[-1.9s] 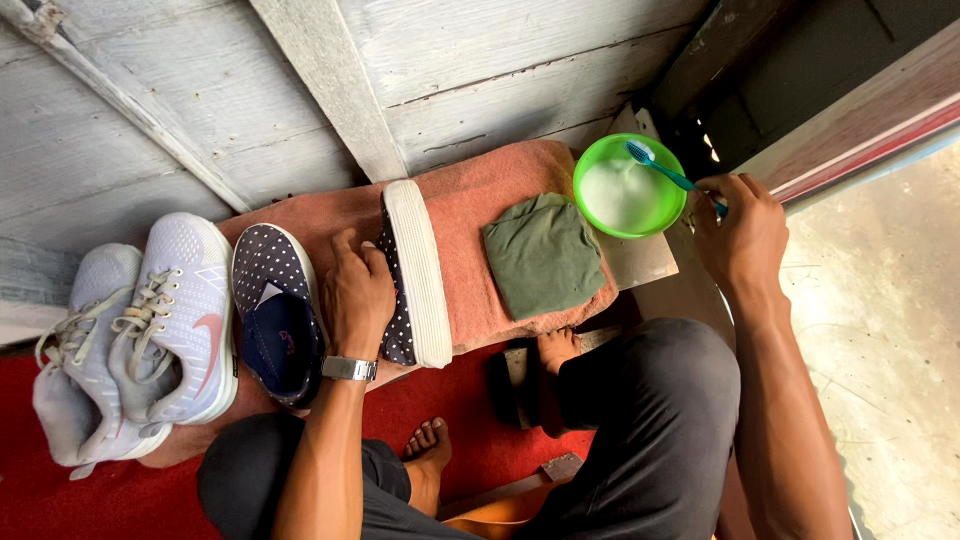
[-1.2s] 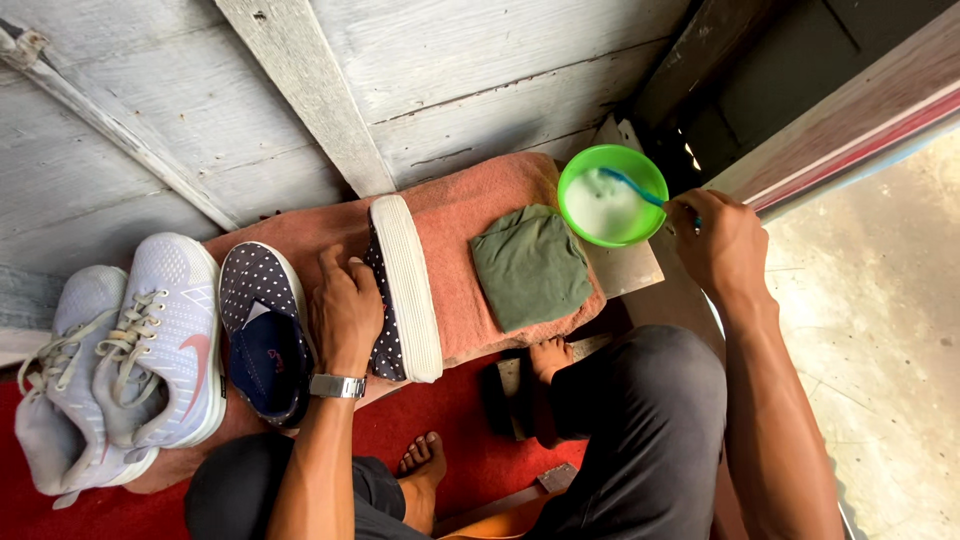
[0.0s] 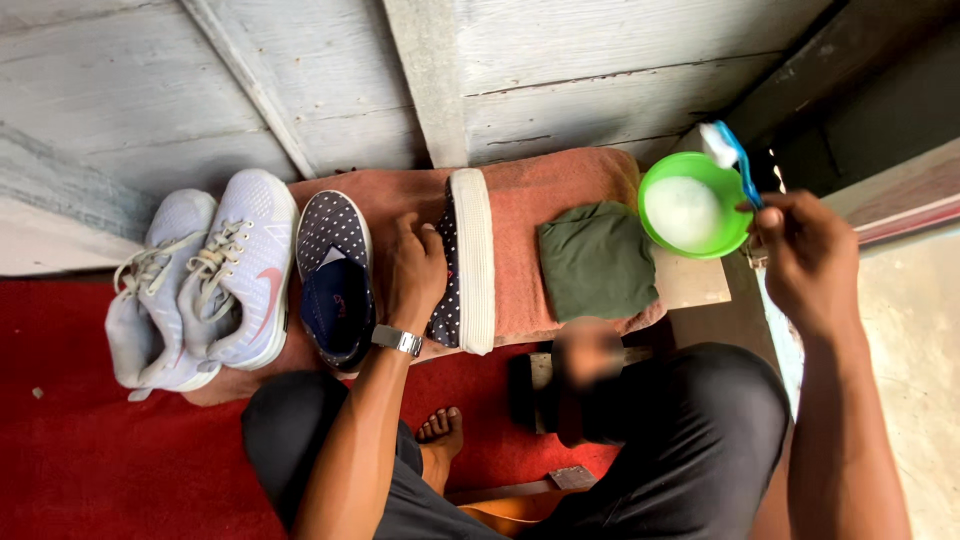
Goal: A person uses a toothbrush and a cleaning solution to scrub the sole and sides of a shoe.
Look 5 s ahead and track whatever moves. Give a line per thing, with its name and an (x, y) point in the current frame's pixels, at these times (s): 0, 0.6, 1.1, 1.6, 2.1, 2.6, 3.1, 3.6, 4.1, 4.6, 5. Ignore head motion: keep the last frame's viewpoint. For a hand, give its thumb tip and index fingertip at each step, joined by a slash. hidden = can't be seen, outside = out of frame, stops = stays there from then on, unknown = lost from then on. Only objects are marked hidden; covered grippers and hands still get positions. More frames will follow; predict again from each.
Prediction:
blue toothbrush: (746, 177) (525, 170) (524, 175) (520, 178) (515, 189) (514, 191) (513, 189) (518, 194) (517, 199) (518, 223) (518, 217)
left hand: (425, 227)/(418, 219) (438, 220)/(423, 215) (453, 231)/(446, 203) (454, 229)/(454, 201) (454, 232)/(453, 205) (454, 231)/(452, 207) (454, 234)/(454, 209) stops
right hand: (764, 209)/(749, 210) (552, 166)/(564, 185) (546, 170)/(570, 185) (544, 170)/(567, 189) (538, 185)/(561, 191) (536, 187)/(562, 196) (543, 192)/(557, 203) (543, 200)/(562, 210) (541, 201)/(558, 207) (547, 223)/(562, 225) (545, 216)/(559, 217)

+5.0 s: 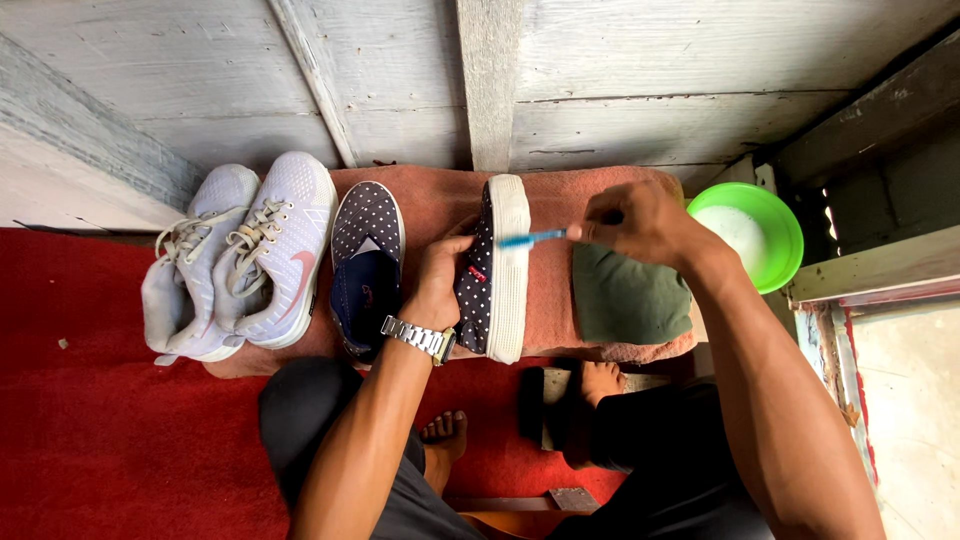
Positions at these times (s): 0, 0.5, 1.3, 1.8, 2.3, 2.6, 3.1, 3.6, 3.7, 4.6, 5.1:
blue toothbrush: (549, 234) (547, 246) (544, 256) (553, 247) (541, 274) (541, 287) (560, 260) (539, 300) (539, 300) (552, 263) (532, 316)
right hand: (578, 237)/(591, 239) (576, 250)/(586, 250) (574, 251)/(581, 248) (584, 250)/(590, 244) (572, 268)/(578, 264) (560, 282)/(575, 279) (588, 254)/(609, 248) (562, 295)/(574, 287) (562, 291)/(575, 284) (577, 262)/(593, 252) (551, 301)/(558, 294)

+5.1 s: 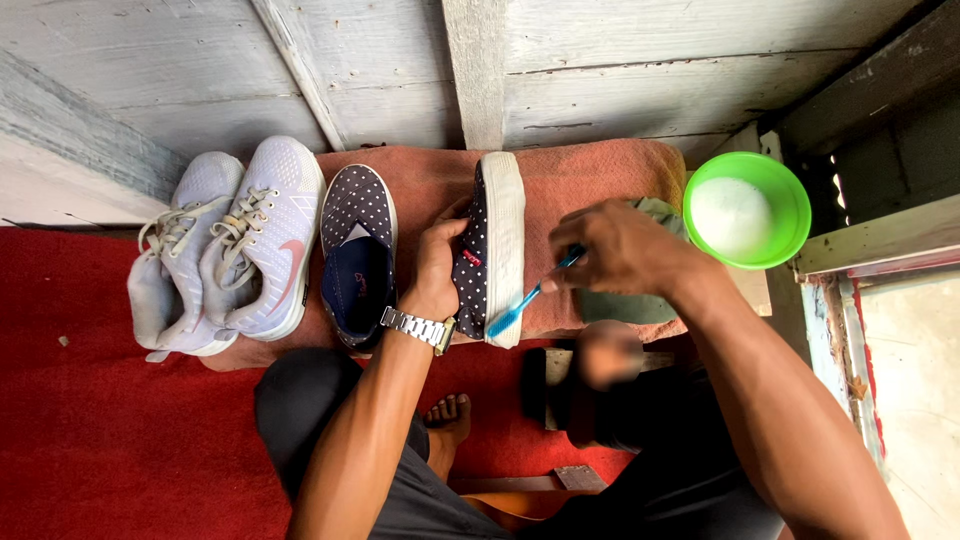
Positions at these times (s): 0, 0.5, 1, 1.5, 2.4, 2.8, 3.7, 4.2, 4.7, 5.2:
blue toothbrush: (530, 297) (533, 292) (555, 264) (546, 316) (535, 303) (540, 259) (547, 139) (532, 169) (532, 155) (552, 140)
right hand: (548, 281)/(555, 273) (553, 282)/(556, 272) (581, 252)/(595, 237) (565, 296)/(583, 284) (555, 284)/(564, 279) (569, 254)/(583, 248) (579, 145)/(599, 160) (562, 163)/(570, 172) (561, 157)/(571, 167) (581, 142)/(591, 165)

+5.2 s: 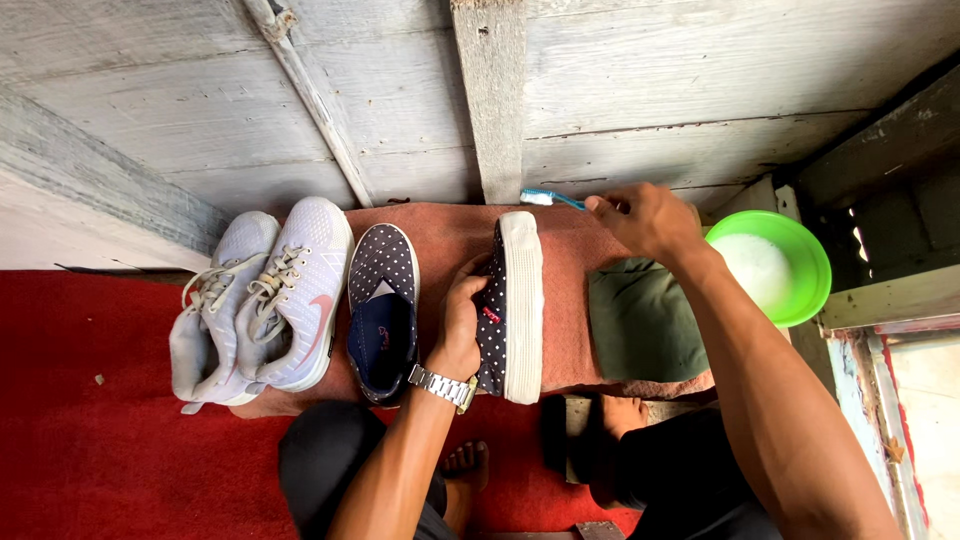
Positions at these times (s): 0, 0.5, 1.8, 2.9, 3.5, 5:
blue toothbrush: (567, 199) (553, 227) (562, 218) (575, 229) (586, 239) (571, 232)
right hand: (596, 202)/(606, 222) (579, 226)/(586, 243) (590, 218)/(595, 231) (607, 231)/(631, 257) (619, 239)/(636, 267) (613, 233)/(626, 255)

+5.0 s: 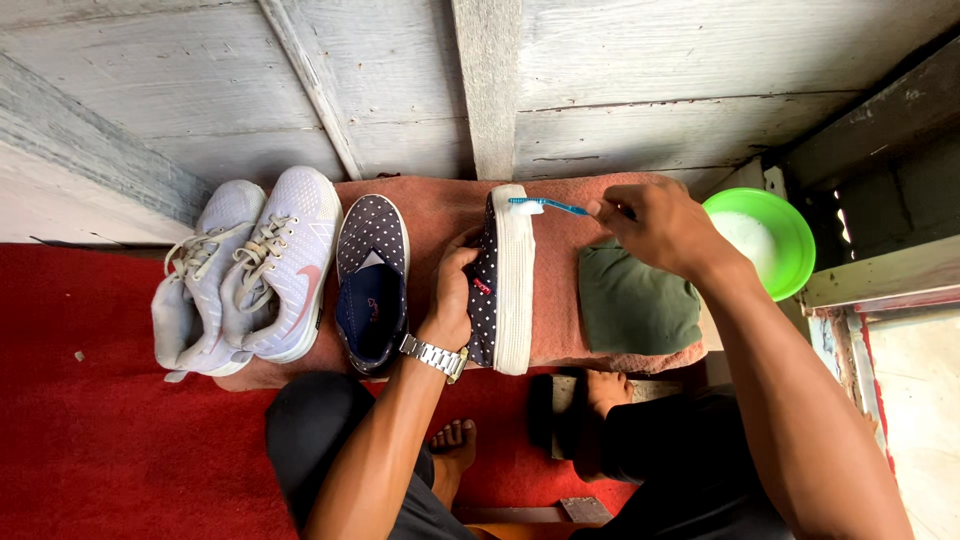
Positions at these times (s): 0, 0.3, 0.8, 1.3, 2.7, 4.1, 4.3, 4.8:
blue toothbrush: (562, 206) (557, 242) (554, 242) (556, 230) (551, 268) (553, 254) (553, 238) (571, 179)
right hand: (604, 207)/(616, 229) (590, 240)/(596, 243) (593, 245)/(591, 243) (595, 232)/(599, 237) (592, 262)/(590, 268) (601, 261)/(599, 266) (599, 246)/(599, 252) (600, 191)/(609, 215)

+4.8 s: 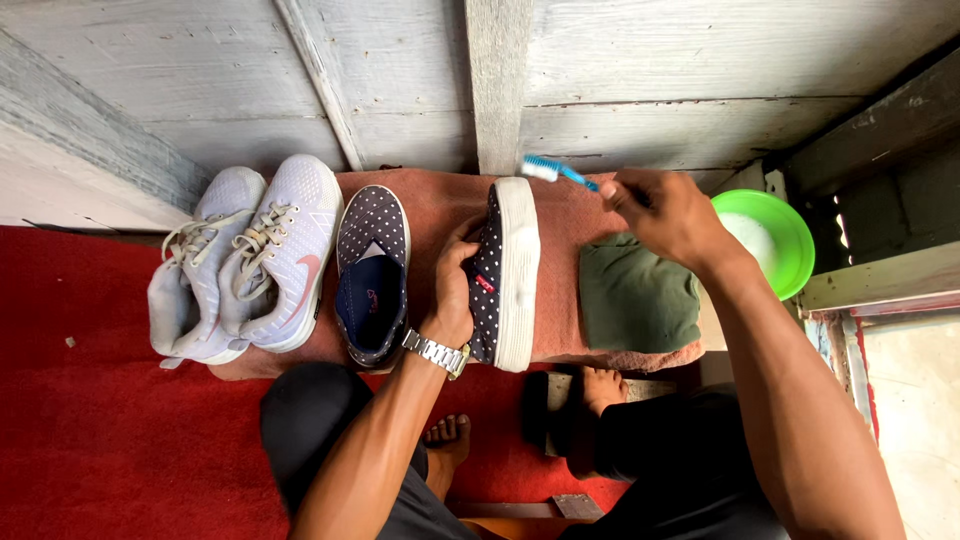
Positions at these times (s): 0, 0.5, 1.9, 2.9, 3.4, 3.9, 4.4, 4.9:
blue toothbrush: (576, 177) (591, 170) (582, 183) (551, 209) (544, 229) (547, 230) (560, 219) (554, 247)
navy polka-dot slip-on shoe: (507, 274) (530, 282) (524, 281) (502, 280) stops
left hand: (481, 244)/(487, 215) (500, 264)/(505, 223) (495, 263)/(502, 224) (478, 254)/(484, 224) (476, 252)/(483, 228) (474, 249)/(471, 240) (466, 264)/(480, 271) (494, 259)/(495, 256)
right hand: (605, 190)/(613, 214) (621, 164)/(629, 197) (608, 174)/(639, 209) (573, 201)/(619, 226) (559, 216)/(606, 243) (567, 223)/(593, 246) (577, 218)/(606, 233) (579, 244)/(597, 252)

